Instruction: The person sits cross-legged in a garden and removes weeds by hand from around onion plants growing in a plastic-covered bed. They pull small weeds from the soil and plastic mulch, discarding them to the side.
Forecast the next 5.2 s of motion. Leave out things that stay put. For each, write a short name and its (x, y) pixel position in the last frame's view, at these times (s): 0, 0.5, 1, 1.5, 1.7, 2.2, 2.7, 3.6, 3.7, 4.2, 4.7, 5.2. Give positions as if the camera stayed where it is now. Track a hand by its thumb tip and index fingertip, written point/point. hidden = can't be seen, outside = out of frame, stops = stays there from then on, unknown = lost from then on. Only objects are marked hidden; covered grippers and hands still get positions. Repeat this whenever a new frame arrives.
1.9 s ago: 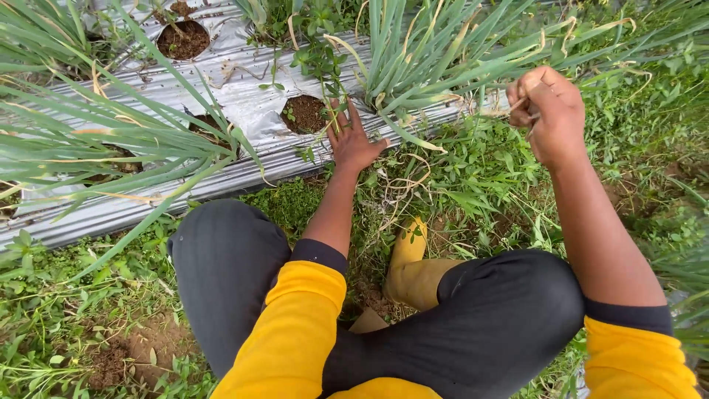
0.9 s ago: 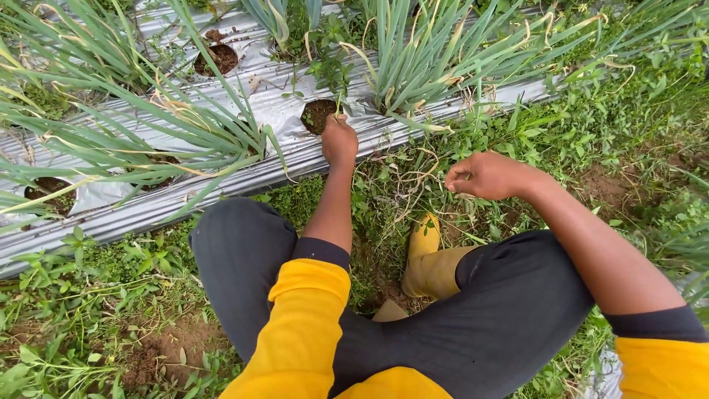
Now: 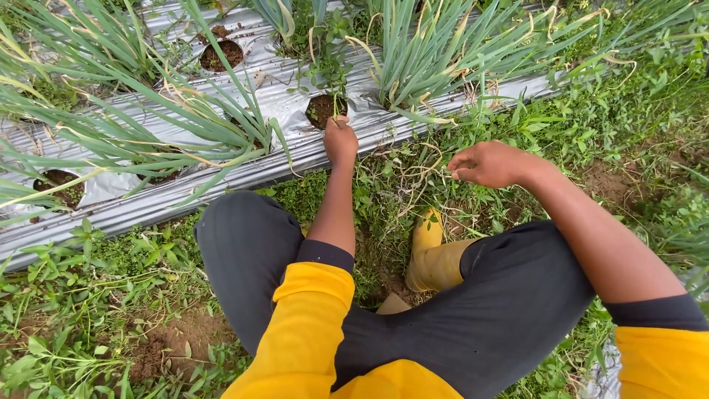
long-stemmed leafy weed: (330, 73) (331, 75) (327, 73) (327, 78) (322, 83) (313, 85) (325, 86) (340, 95) stops
broad-leaved weed sprig: hidden hidden hidden hidden hidden hidden (334, 22) (334, 22) (334, 22) (334, 22) (333, 38) (326, 35)
left hand: (337, 120)/(347, 123) (339, 122)/(349, 126) (334, 123)/(345, 126) (345, 147)/(356, 149) (338, 144)/(351, 143) (305, 145)/(312, 143) (334, 125)/(307, 107) (342, 135)/(297, 123) stops
right hand: (454, 172)/(447, 172) (454, 173)/(448, 173) (453, 169)/(448, 170) (422, 202)/(416, 190) (409, 198)/(405, 184) (339, 114)/(346, 98) (325, 57)/(339, 52) (332, 40)/(330, 27) (332, 40)/(331, 27) (330, 45)/(324, 31) (329, 49)/(332, 48) (333, 59)/(337, 51)

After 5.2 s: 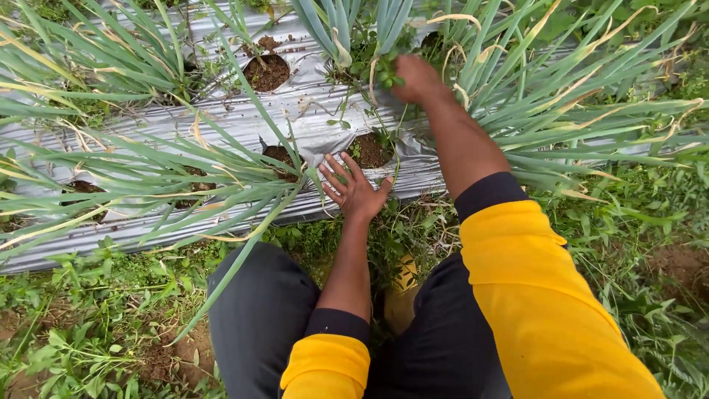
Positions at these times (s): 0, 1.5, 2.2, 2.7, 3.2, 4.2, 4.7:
broad-leaved weed sprig: (389, 73) (409, 68) (405, 62) (398, 66) (413, 66) (410, 85) (410, 85)
right hand: (391, 89)/(397, 80) (369, 33)/(372, 24) (394, 54)/(405, 65) (389, 57)/(385, 61) (418, 29)/(439, 17) (360, 110)/(338, 84) (373, 108)/(362, 90)

